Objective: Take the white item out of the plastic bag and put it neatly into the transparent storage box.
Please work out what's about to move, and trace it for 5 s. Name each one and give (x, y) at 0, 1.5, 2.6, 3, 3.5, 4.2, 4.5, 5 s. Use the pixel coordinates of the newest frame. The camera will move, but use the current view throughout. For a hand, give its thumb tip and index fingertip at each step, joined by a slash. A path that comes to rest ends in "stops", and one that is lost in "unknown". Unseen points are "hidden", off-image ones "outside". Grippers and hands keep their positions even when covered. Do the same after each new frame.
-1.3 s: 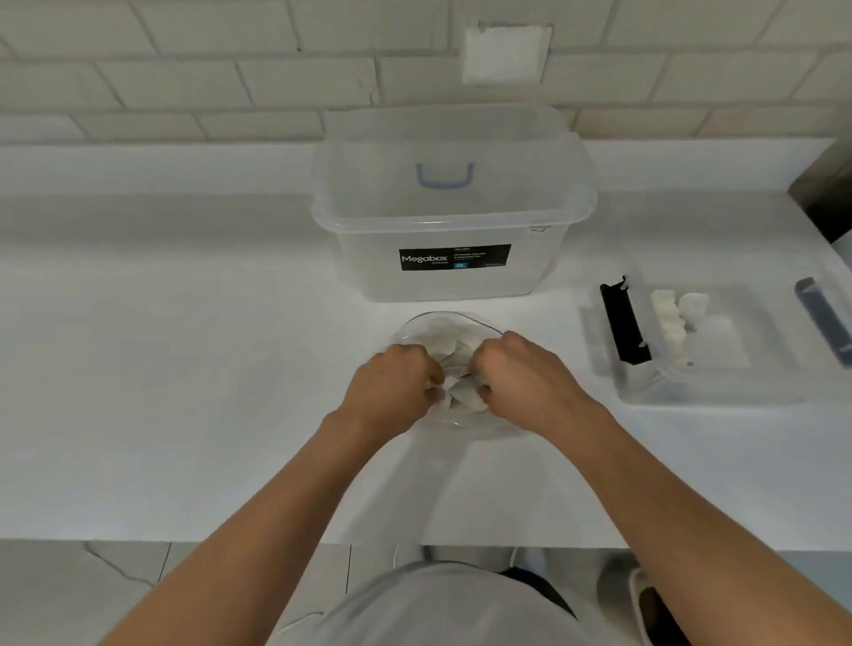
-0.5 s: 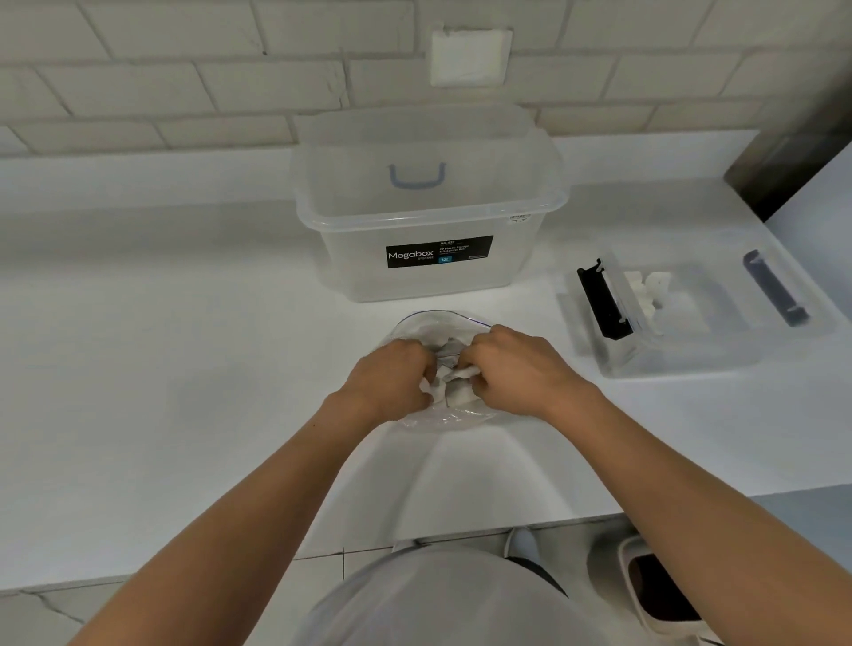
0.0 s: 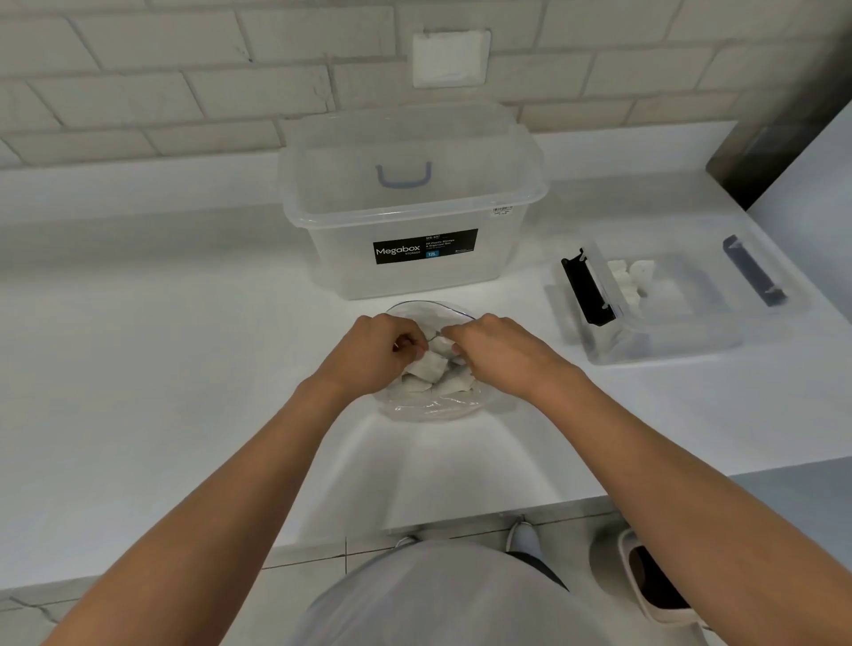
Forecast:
white tea bag: (426, 368) (695, 219) (677, 290) (664, 291) (713, 274) hidden hidden hidden
white tea bag: (443, 346) (659, 270) hidden hidden hidden hidden hidden hidden
left hand: (412, 349)/(423, 352) (665, 206)/(675, 205) (655, 272)/(664, 274) (647, 263)/(648, 264) (607, 248)/(601, 249) (402, 382)/(407, 376) (425, 375)/(412, 384) (406, 347)/(409, 356)
right hand: (484, 355)/(469, 356) (683, 258)/(670, 259) (756, 231)/(749, 213) (758, 232)/(748, 216) (768, 213)/(770, 195) (463, 372)/(461, 377) (484, 387)/(443, 378) (454, 346)/(451, 353)

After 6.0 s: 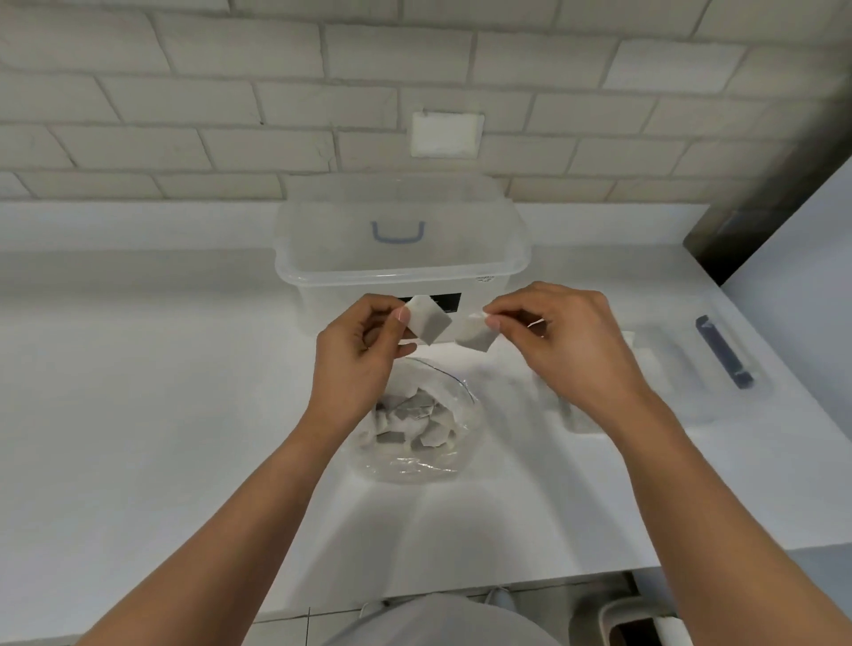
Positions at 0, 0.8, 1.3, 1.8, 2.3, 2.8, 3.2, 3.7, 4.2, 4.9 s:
white tea bag: (427, 318) (661, 300) (657, 315) (658, 341) (639, 376) (626, 379) (628, 379) (628, 379) hidden hidden
white tea bag: (477, 332) (645, 345) (622, 366) (679, 360) hidden hidden hidden hidden hidden hidden
left hand: (402, 314)/(412, 315) (638, 285)/(642, 289) (640, 302)/(644, 306) (669, 312)/(673, 315) (588, 326)/(562, 302) (577, 322)/(558, 304) (577, 327)/(567, 303) (420, 402)/(426, 386) (381, 465)/(383, 417) (399, 426)/(396, 433)
right hand: (496, 318)/(488, 312) (665, 332)/(653, 333) (635, 355)/(631, 355) (692, 318)/(679, 295) (652, 363)/(644, 363) (644, 375)/(640, 374) (660, 335)/(660, 340) (486, 391)/(481, 378) (449, 450)/(452, 441) (447, 411)/(440, 406)

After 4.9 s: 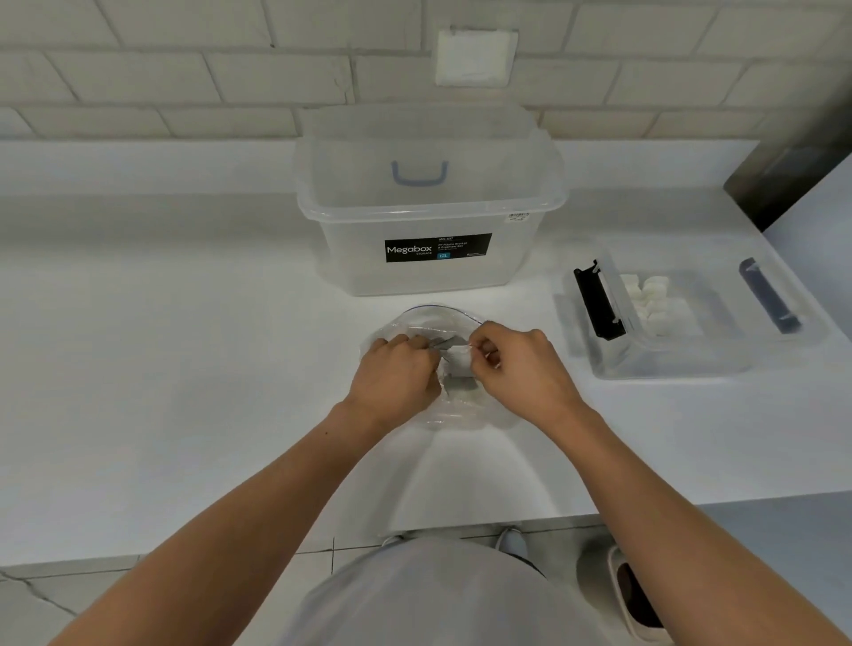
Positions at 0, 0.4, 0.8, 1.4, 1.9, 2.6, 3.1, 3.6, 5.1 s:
clear plastic zip bag: (442, 368) (455, 358) stops
white tea bag: (441, 374) (432, 346) (430, 348) (456, 323) (587, 242) (679, 270) (701, 282) (689, 331) hidden
white tea bag: (458, 360) (460, 341) (455, 346) (489, 321) (718, 221) (686, 324) (672, 336) hidden hidden
left hand: (428, 370)/(425, 376) (422, 335)/(423, 341) (434, 328)/(431, 331) (435, 304)/(443, 298) (559, 226)/(563, 221) (669, 253)/(667, 253) (682, 267)/(690, 266) (689, 324)/(705, 324) (417, 385)/(420, 381)
right hand: (478, 354)/(471, 350) (475, 331)/(468, 328) (464, 332)/(455, 328) (509, 309)/(501, 301) (756, 220)/(747, 205) (704, 312)/(692, 312) (687, 332)/(682, 328) (780, 280)/(772, 263) (481, 368)/(478, 373)

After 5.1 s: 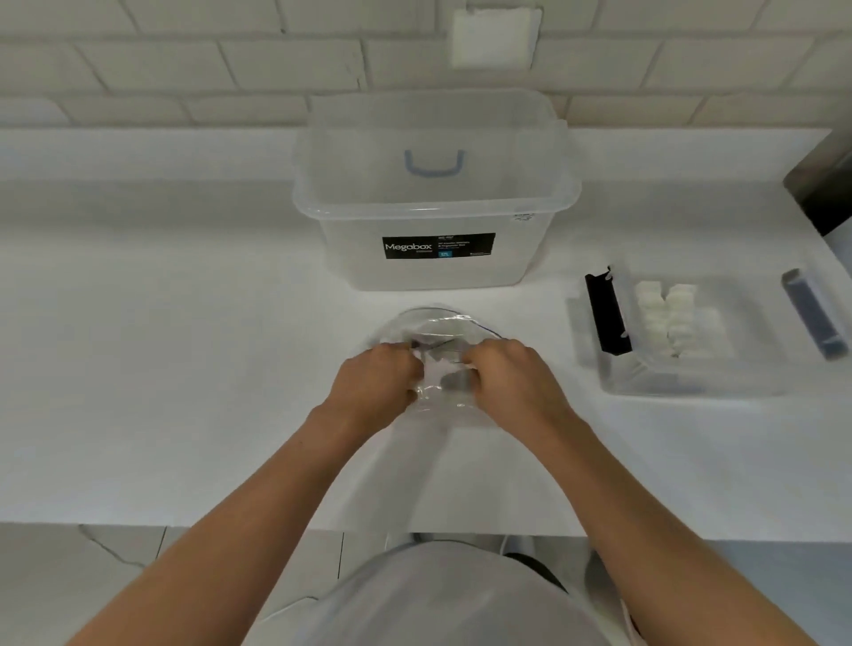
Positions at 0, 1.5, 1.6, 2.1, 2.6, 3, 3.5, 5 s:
white tea bag: hidden (425, 352) (431, 347) (446, 334) (478, 340) (466, 345) (440, 362) (749, 245)
white tea bag: hidden hidden hidden hidden (475, 380) (433, 349) (428, 308) (590, 241)
left hand: (408, 386)/(413, 382) (398, 342)/(410, 341) (400, 342)/(412, 338) (437, 347)/(437, 337) (463, 378)/(468, 383) (411, 334)/(425, 333) (407, 328)/(404, 322) (559, 230)/(565, 229)
right hand: (475, 374)/(471, 379) (468, 380)/(453, 351) (452, 373)/(447, 346) (471, 329)/(463, 328) (505, 334)/(501, 336) (491, 336)/(484, 339) (456, 348)/(445, 347) (805, 233)/(792, 231)

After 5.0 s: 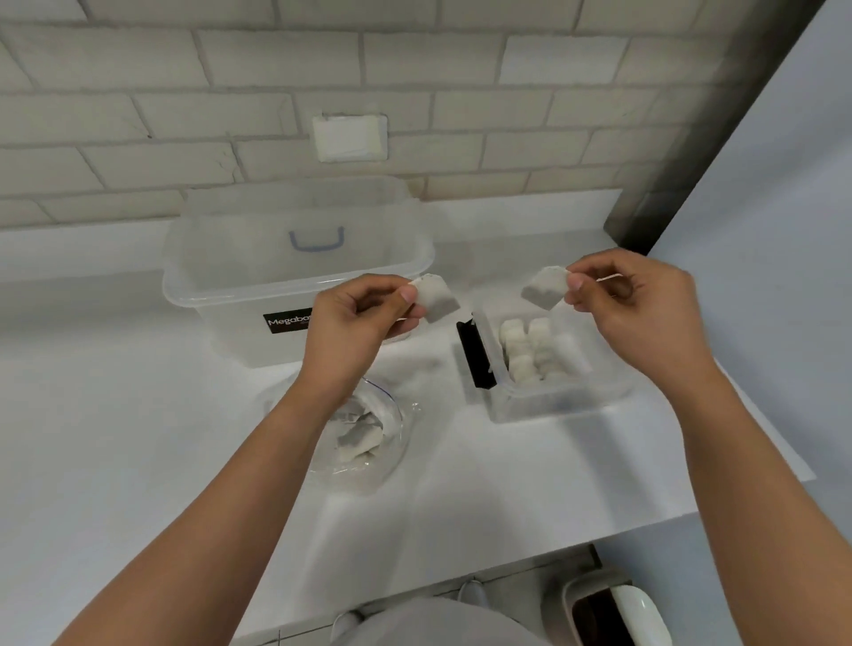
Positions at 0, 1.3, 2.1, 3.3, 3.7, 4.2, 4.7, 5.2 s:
clear plastic zip bag: (349, 432) (349, 432) (349, 432) (349, 432) (332, 420) (338, 426) (333, 434) (333, 434)
white tea bag: (434, 298) (540, 307) (586, 337) hidden (565, 335) stops
left hand: (406, 293)/(411, 292) (521, 301)/(529, 301) (575, 323)/(584, 326) (387, 339)/(384, 327) (317, 441)/(327, 428) (323, 432)/(322, 450) (320, 408)/(323, 412) (316, 437)/(326, 441)
right hand: (576, 276)/(569, 275) (595, 316)/(577, 305) (618, 288)/(618, 276) (569, 288)/(568, 274) (369, 428)/(355, 428) (380, 426)/(364, 417) (347, 399)/(343, 393) (361, 391)/(354, 393)

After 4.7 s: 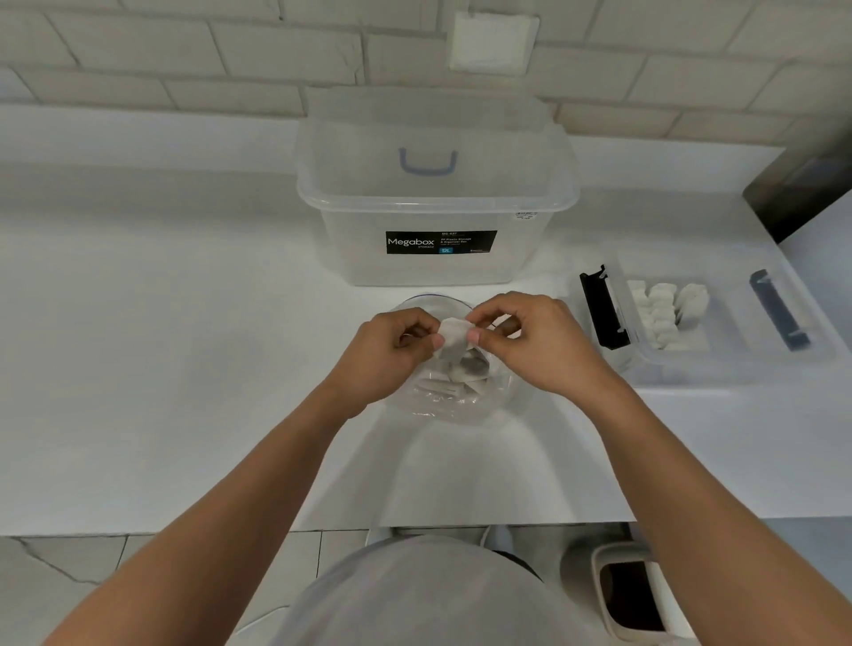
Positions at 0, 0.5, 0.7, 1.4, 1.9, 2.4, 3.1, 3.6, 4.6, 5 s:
white tea bag: (454, 337) (462, 339) (465, 339) (448, 378) (430, 378) (431, 369) (463, 345) (776, 239) (716, 304) (709, 318)
white tea bag: hidden hidden hidden hidden (417, 341) (412, 339) (429, 322) (656, 231) (681, 310) (662, 297)
left hand: (440, 337)/(443, 341) (421, 364)/(427, 370) (414, 380)/(430, 374) (397, 384)/(399, 383) (393, 344)/(416, 339) (410, 340)/(411, 320) (409, 302)/(419, 308) (638, 205)/(641, 212) (670, 284)/(681, 295) (654, 274)/(659, 281)
right hand: (472, 332)/(468, 325) (484, 327)/(475, 327) (488, 323)/(480, 324) (466, 362)/(457, 362) (448, 369)/(439, 369) (455, 358)/(446, 360) (490, 338)/(478, 339) (826, 228)/(813, 223) (766, 288)/(741, 290) (759, 296)/(728, 305)

